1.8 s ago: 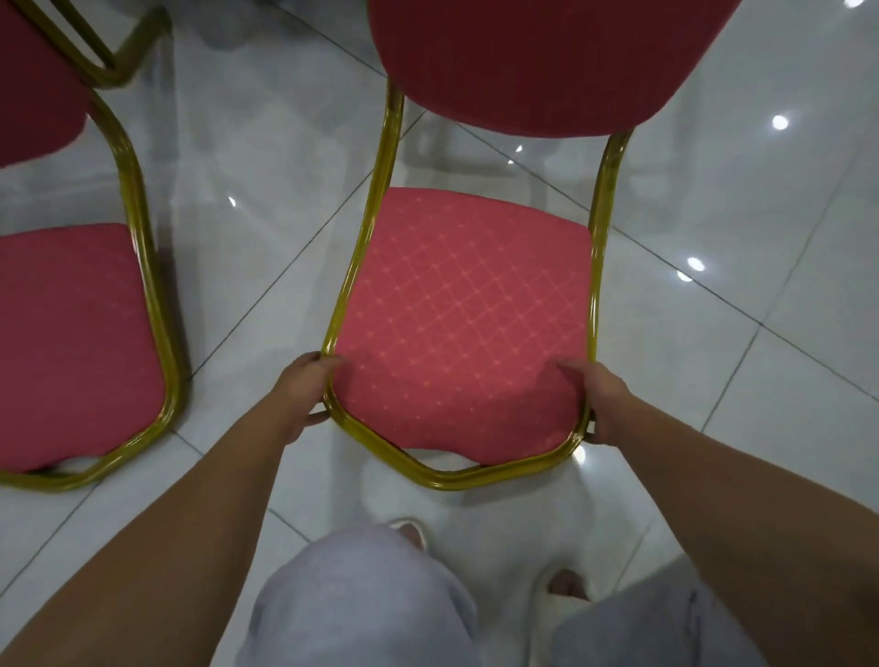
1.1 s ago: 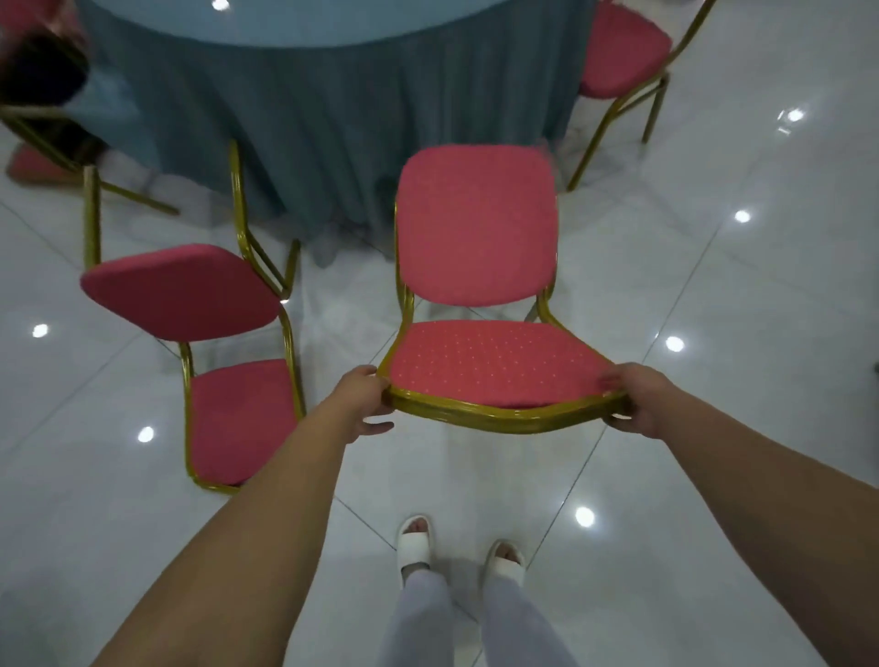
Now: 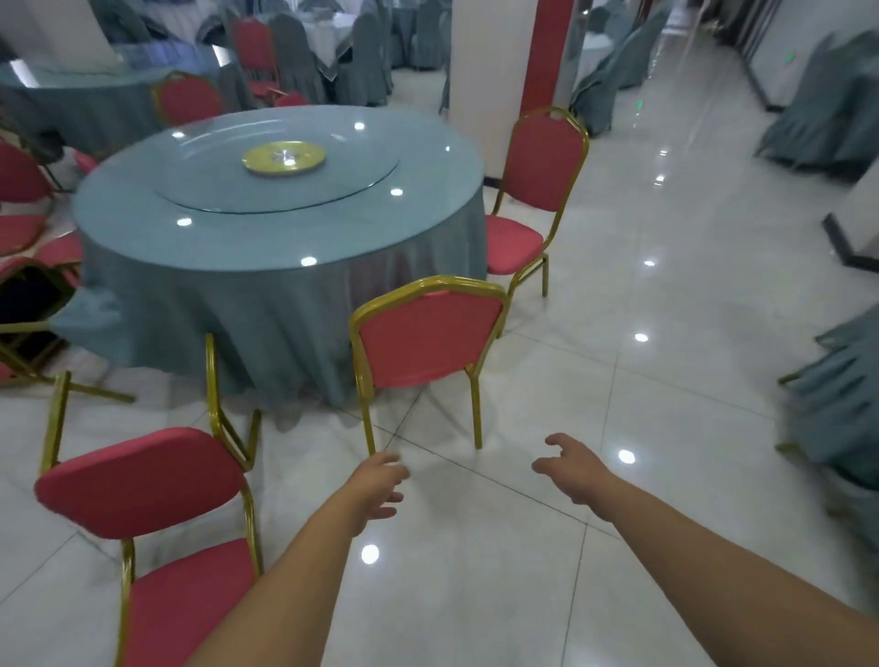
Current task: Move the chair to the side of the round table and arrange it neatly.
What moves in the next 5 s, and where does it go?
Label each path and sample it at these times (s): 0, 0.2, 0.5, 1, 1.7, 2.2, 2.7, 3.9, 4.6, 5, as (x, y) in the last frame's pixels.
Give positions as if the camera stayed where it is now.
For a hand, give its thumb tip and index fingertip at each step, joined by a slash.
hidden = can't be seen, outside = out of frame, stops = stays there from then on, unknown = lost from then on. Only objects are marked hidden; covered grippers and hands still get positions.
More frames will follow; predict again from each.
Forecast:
red chair with gold frame: (165, 523) (165, 523) (165, 523) (165, 523) (165, 523) (165, 523) (165, 523) (121, 508) (260, 379) (260, 379)
left hand: (406, 474)/(399, 458) (427, 469)/(426, 457) (427, 469)/(428, 461) (342, 647)/(335, 635) outside outside outside outside outside outside
right hand: (535, 464)/(545, 441) (546, 471)/(554, 452) (530, 455)/(532, 441) (427, 507)/(422, 497) (242, 644)/(250, 620) (163, 596)/(183, 581) (165, 601)/(192, 588) (174, 590)/(193, 591) (71, 398)/(101, 404) outside

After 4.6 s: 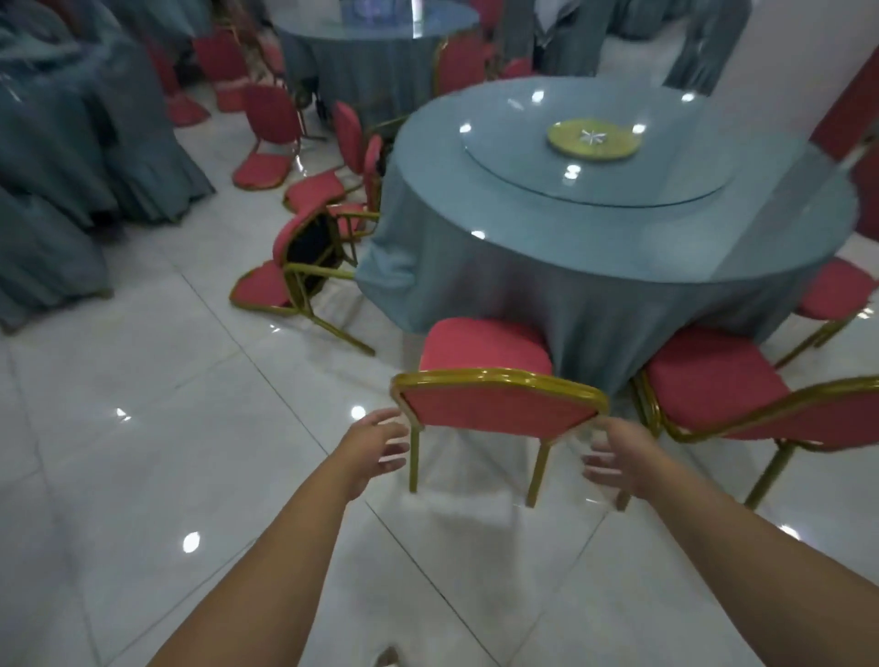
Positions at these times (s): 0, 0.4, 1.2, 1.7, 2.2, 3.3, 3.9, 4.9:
left hand: (405, 429)/(405, 414) (305, 417)/(311, 409) (155, 313)/(156, 312) (111, 232)/(114, 233) (129, 164)/(134, 166) (205, 117)/(209, 121) (211, 168)/(214, 172) (261, 236)/(259, 237)
right hand: (582, 421)/(592, 430) (404, 413)/(412, 415) (240, 274)/(244, 279) (199, 201)/(205, 207) (200, 161)/(200, 161) (190, 134)/(193, 139) (189, 196)/(189, 201) (225, 267)/(223, 276)

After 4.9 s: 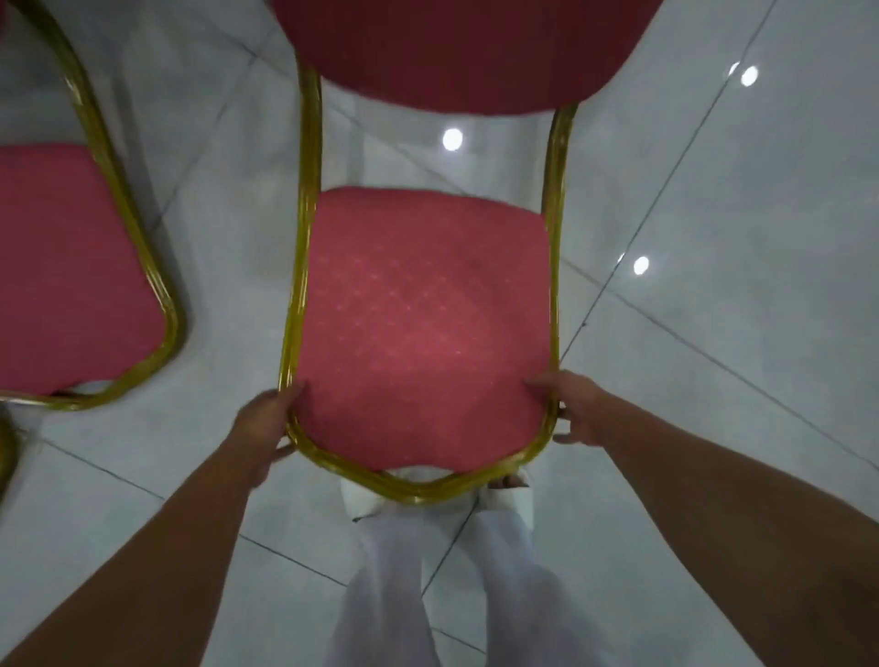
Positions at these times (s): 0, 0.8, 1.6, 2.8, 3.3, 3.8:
red chair with gold frame: (437, 158) outside outside stops

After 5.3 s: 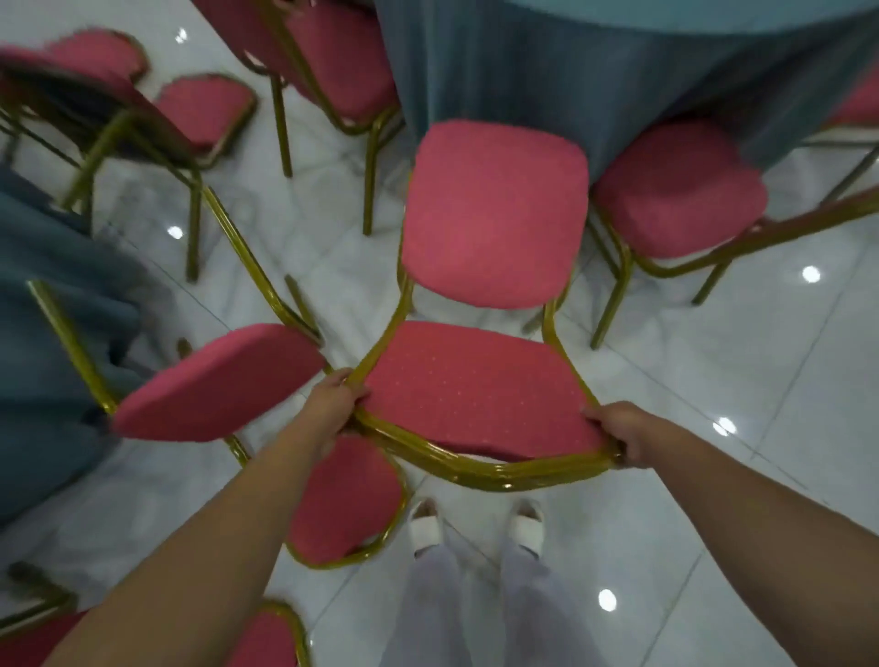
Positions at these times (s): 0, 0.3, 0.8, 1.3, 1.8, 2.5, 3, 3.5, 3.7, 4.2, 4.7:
red chair with gold frame: (488, 303) (500, 160) stops
left hand: (368, 389)/(369, 373) (369, 312)/(367, 285) (423, 317)/(428, 306) (801, 301)/(787, 294) outside outside outside outside outside outside outside
right hand: (579, 407)/(583, 423) (617, 309)/(612, 317) (603, 324)/(608, 315) outside outside outside outside outside outside outside outside

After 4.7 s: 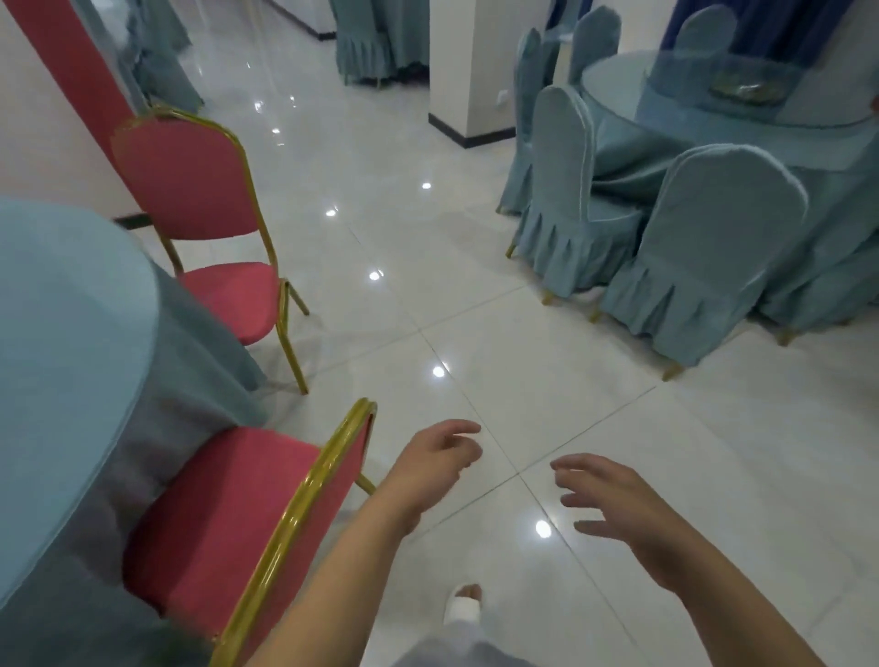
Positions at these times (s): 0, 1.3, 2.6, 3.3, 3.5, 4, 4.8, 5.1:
left hand: (477, 447)/(484, 429) (333, 147)/(313, 146) (124, 105)/(112, 115) (66, 116)/(58, 130) (50, 131)/(43, 145) (13, 149)/(15, 165) (32, 146)/(43, 154) (37, 169)/(44, 176)
right hand: (558, 472)/(550, 464) (348, 122)/(341, 112) (138, 76)/(130, 78) (43, 90)/(32, 102) (18, 95)/(7, 107) outside outside outside

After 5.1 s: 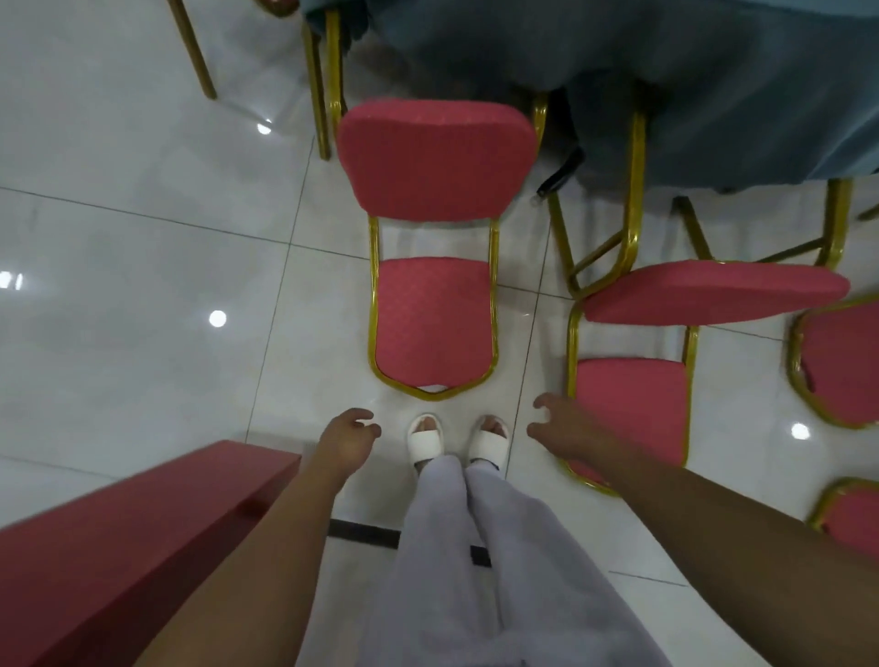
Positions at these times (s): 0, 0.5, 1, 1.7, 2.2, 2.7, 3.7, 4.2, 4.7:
red chair with gold frame: (437, 231) (437, 231) (432, 246) (442, 222) (437, 176) (469, 221) (364, 261) (387, 117) (387, 117)
left hand: (375, 430)/(374, 418) (381, 412)/(378, 408) (381, 341)/(375, 352) (332, 352)/(337, 373) (202, 201)/(206, 210) (302, 279)/(294, 280) (66, 384)/(69, 368) (359, 332)/(359, 317) (689, 420)/(686, 408)
right hand: (518, 424)/(533, 403) (499, 352)/(512, 348) (472, 327)/(480, 330) (497, 341)/(512, 360) (520, 273)/(526, 295) (552, 375)/(561, 385) (386, 455)/(386, 454) (535, 379)/(519, 391) (825, 572)/(810, 573)

